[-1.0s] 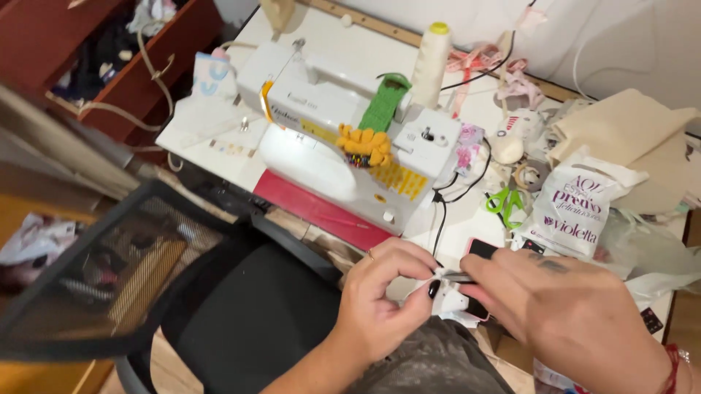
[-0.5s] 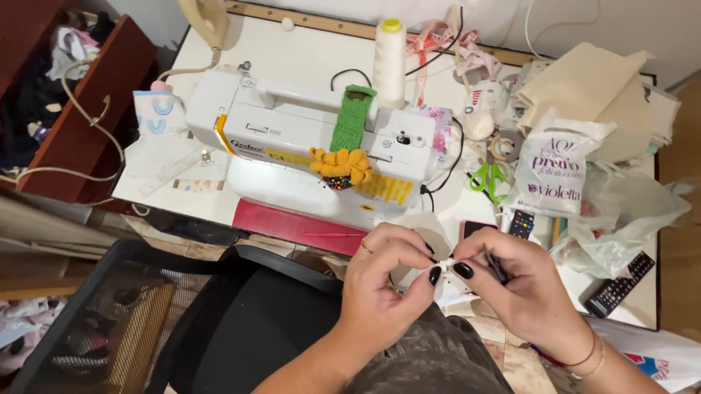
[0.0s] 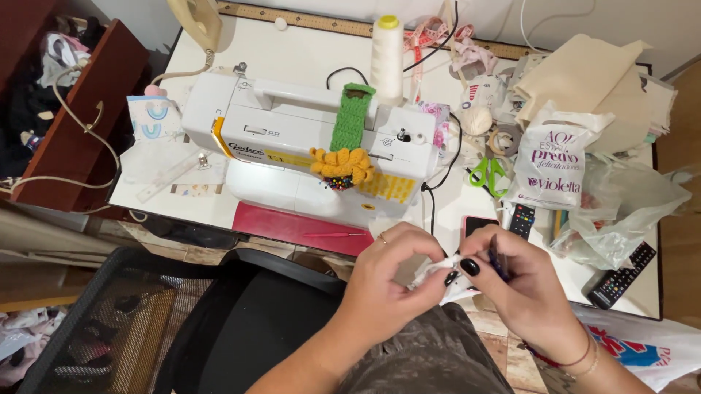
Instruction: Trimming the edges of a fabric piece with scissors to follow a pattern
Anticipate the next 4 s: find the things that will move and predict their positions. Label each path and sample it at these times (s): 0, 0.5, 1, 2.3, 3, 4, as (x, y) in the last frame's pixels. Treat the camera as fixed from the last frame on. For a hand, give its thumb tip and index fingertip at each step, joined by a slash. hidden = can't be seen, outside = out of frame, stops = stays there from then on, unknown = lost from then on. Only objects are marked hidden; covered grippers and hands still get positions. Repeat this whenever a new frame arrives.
white patterned fabric piece: (444, 279) (442, 272) (456, 274) (499, 261) (484, 250) (421, 247)
blue-handled thread snips: (496, 262) (495, 309) (500, 302) (561, 264) (525, 261) (494, 231)
left hand: (441, 269)/(440, 263) (451, 261)/(449, 262) (468, 264)/(469, 260) (476, 258)/(478, 263) (482, 245)/(485, 231) (373, 264)/(368, 262)
right hand: (466, 261)/(463, 258) (497, 286)/(485, 327) (493, 272)/(493, 321) (523, 258)/(520, 256) (506, 235)/(494, 220) (480, 229)/(478, 224)

